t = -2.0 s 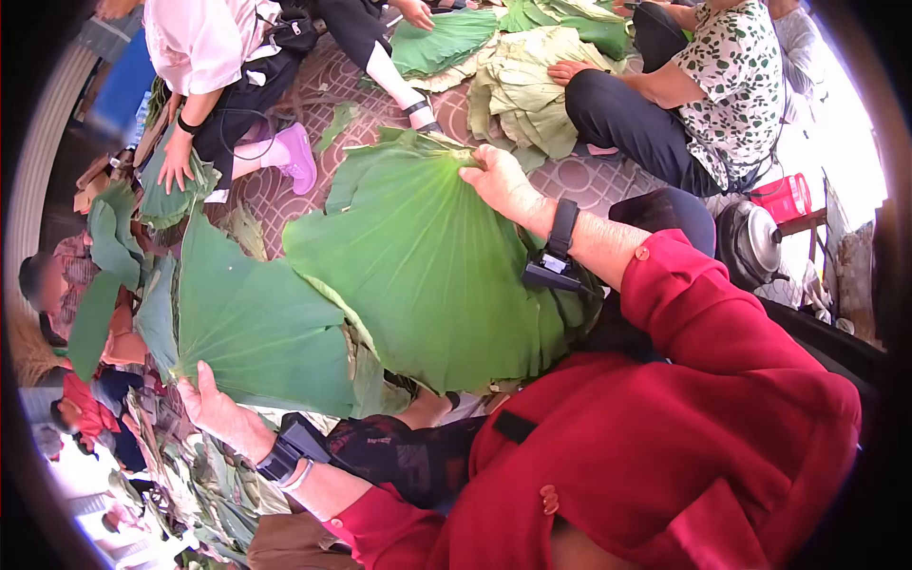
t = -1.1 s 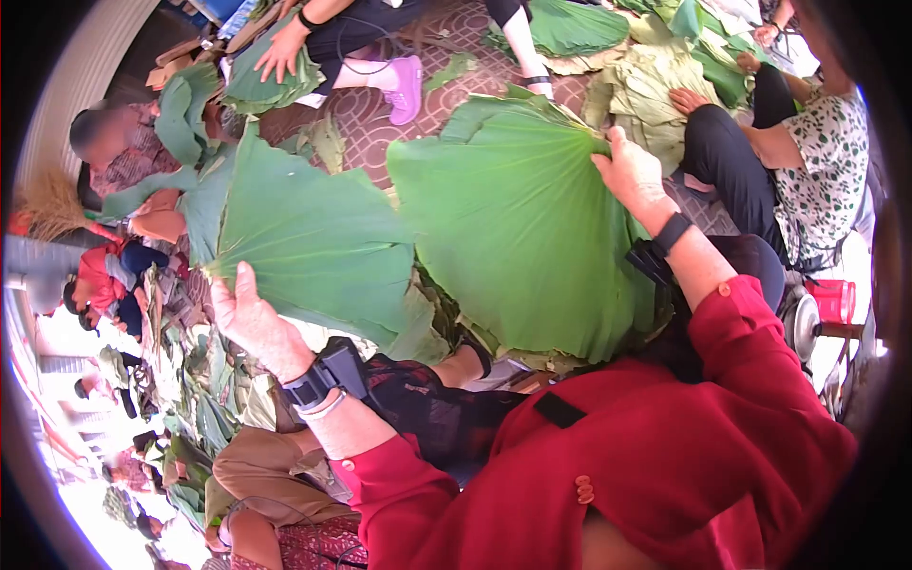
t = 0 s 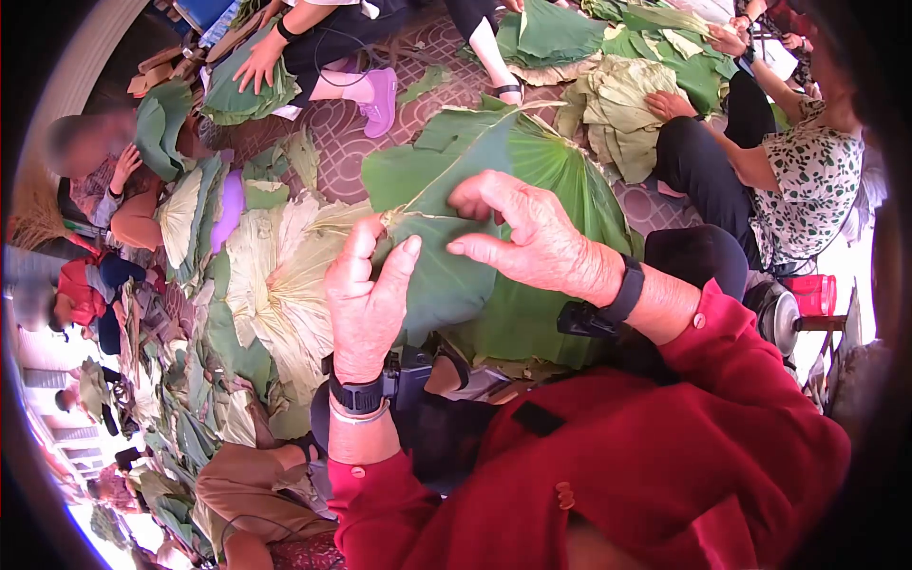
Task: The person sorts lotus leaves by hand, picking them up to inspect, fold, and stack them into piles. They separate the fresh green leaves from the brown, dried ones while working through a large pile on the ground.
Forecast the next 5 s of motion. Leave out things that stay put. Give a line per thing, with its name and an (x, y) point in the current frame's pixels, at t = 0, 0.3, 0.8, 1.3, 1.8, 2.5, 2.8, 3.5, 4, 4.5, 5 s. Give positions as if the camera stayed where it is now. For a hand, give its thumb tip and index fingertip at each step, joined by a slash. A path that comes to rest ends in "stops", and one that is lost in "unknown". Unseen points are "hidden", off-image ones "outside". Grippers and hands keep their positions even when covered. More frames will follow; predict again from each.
green lotus leaf: (445, 242) (455, 240) (500, 223) (491, 217) (483, 214) (460, 181) (460, 181) hidden hidden hidden hidden
dark green lotus leaf: hidden (372, 235) (332, 235) (323, 229) (303, 241) (438, 298) (471, 252) (481, 221) (481, 218) (498, 198) (498, 198)
left hand: (416, 241)/(400, 217) (378, 212)/(367, 195) (251, 241)/(249, 238) (239, 244)/(241, 245) (217, 261)/(215, 261) (435, 293)/(416, 270) (340, 241)/(304, 214) (398, 218)/(385, 206) (442, 218)/(427, 202) (496, 232)/(460, 191) (507, 234)/(469, 197)
right hand: (459, 250)/(461, 206) (474, 229)/(492, 214) (542, 180)/(556, 190) (553, 181)/(560, 190) (548, 206)/(552, 184) (481, 303)/(472, 256) (540, 200)/(544, 195) (567, 183)/(575, 179) (577, 191)/(587, 174) (601, 232)/(604, 206) (537, 252)/(543, 201)

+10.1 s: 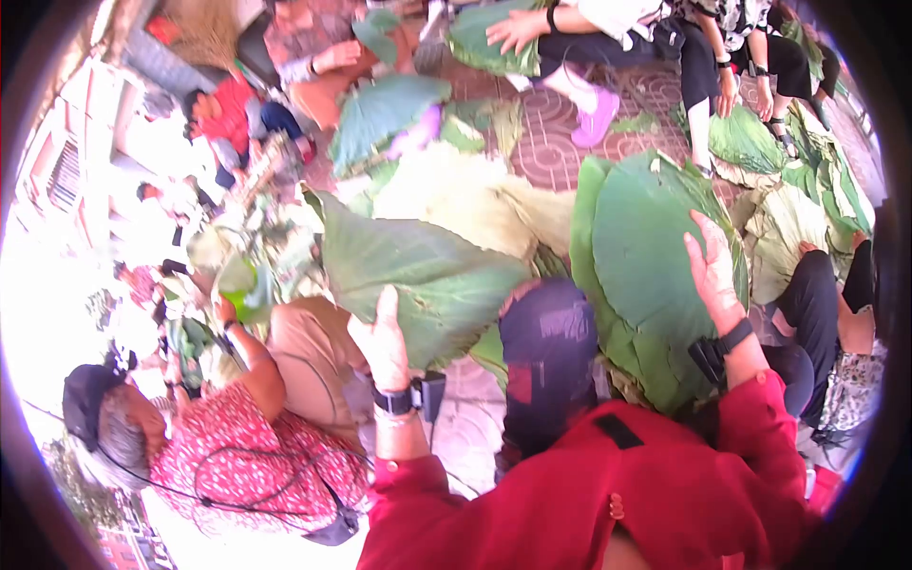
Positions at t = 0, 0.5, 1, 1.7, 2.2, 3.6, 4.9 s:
veined olive-green lotus leaf: (416, 278) (776, 173) (859, 169) hidden (844, 168) (756, 185) (698, 269)
large blue-green lotus leaf: hidden hidden hidden hidden hidden (550, 185) (510, 204)
left hand: (392, 289)/(372, 277) (599, 160)/(567, 130) (728, 168)/(714, 154) (672, 220)/(670, 200) (682, 225)/(678, 202) (470, 160)/(483, 154) (421, 184)/(434, 179)

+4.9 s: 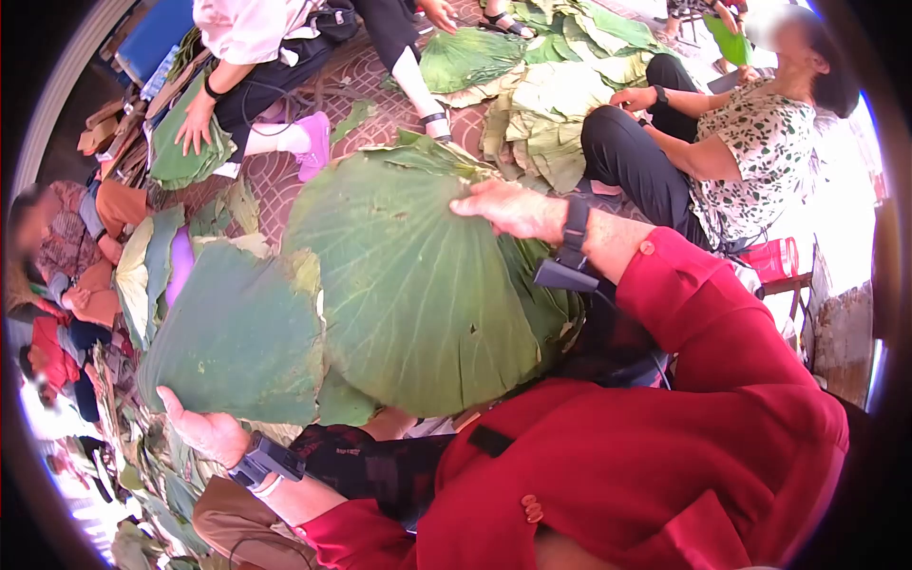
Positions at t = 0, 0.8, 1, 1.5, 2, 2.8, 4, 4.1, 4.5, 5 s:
veined olive-green lotus leaf: (413, 285) (435, 262) (439, 263) (412, 335) (412, 335) (412, 335) hidden hidden hidden hidden
large blue-green lotus leaf: (235, 335) (246, 324) (256, 329) (297, 277) (388, 304) (395, 319) (382, 227) (408, 246) (438, 257) (435, 259)
pale brownish lotus leaf: hidden hidden hidden hidden hidden (462, 164) (193, 306) (230, 320) (247, 311) (256, 320)
small dark green lotus leaf: hidden hidden hidden hidden hidden hidden (198, 399) (209, 405) (202, 395) (215, 383)
left hand: (158, 388)/(168, 367) (163, 372)/(171, 352) (166, 368)/(175, 347) (258, 335)/(248, 338) (359, 307)/(349, 283) (369, 300)/(363, 275) (149, 384)/(153, 368) (149, 381)/(156, 367) (150, 375)/(155, 361) (162, 356)/(161, 346)
right hand: (449, 204)/(454, 204) (479, 199)/(498, 196) (479, 199)/(497, 191) (396, 234)/(393, 208) (374, 276)/(347, 253) (382, 288)/(372, 268) (452, 130)/(446, 142) (449, 165)/(455, 175) (470, 188)/(481, 179) (476, 201)/(484, 170)

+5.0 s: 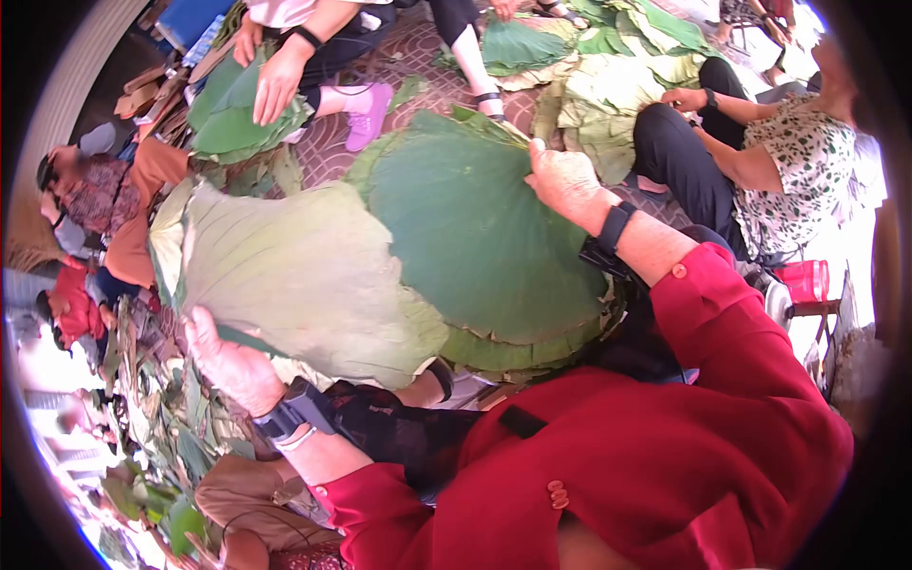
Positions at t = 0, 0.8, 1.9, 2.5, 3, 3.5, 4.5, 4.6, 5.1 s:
large blue-green lotus leaf: (484, 235) (423, 178) (423, 178) hidden hidden hidden hidden hidden hidden
pale brownish lotus leaf: (299, 278) (459, 289) (413, 176) (483, 252) (474, 241) (471, 248) (464, 261) (488, 320) (488, 320)
small dark green lotus leaf: (249, 339) (412, 329) (253, 318) (272, 278) (279, 274) (279, 269) (290, 283) (317, 288) (442, 322)
left hand: (197, 307)/(196, 298) (422, 256)/(423, 244) (209, 304)/(191, 301) (217, 322)/(187, 318) (196, 305)/(194, 304) (200, 306)/(191, 304) (220, 306)/(208, 293) (251, 309)/(244, 291) (356, 310)/(336, 281)
right hand: (530, 181)/(540, 152) (448, 246)/(435, 219) (549, 78)/(526, 70) (537, 169)/(547, 169) (526, 149)/(533, 156) (521, 147)/(527, 154) (525, 161)/(546, 151) (505, 163)/(519, 139) (473, 313)/(486, 296)

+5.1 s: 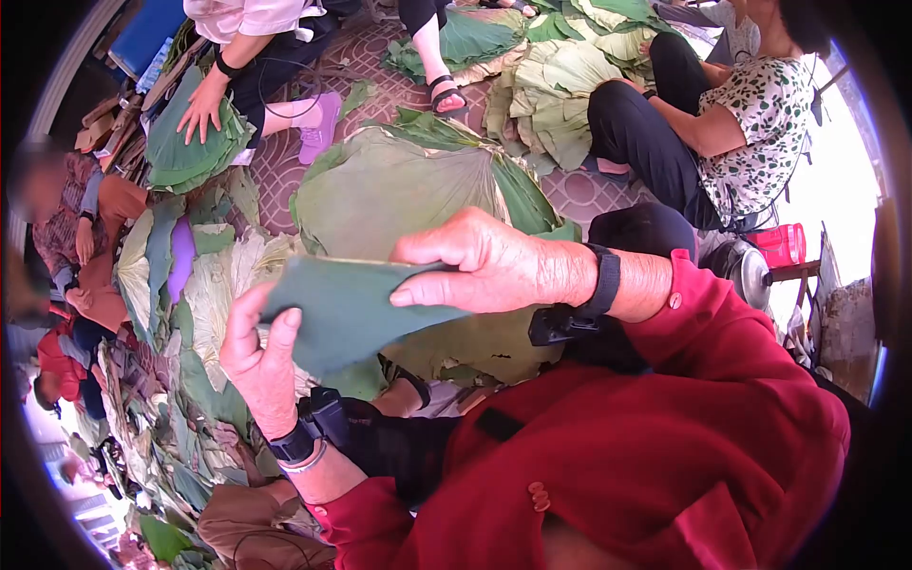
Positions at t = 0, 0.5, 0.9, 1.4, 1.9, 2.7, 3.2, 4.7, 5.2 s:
small dark green lotus leaf: (356, 306) (443, 250) (445, 252) (416, 210) (454, 229) stops
left hand: (290, 312)/(270, 284) (269, 289)/(261, 271) (359, 260)/(351, 242) (468, 251)/(463, 221) (352, 141)/(368, 123) (429, 171)/(393, 141) (427, 174)/(394, 145) (411, 247)/(365, 235) (411, 247)/(364, 235)
right hand: (401, 298)/(418, 279) (475, 201)/(474, 197) (482, 210)/(487, 202) (462, 213)/(460, 202) (466, 215)/(466, 206) (464, 218)/(464, 208) (463, 218)/(464, 212) (455, 177)/(455, 140) (453, 175)/(450, 139)

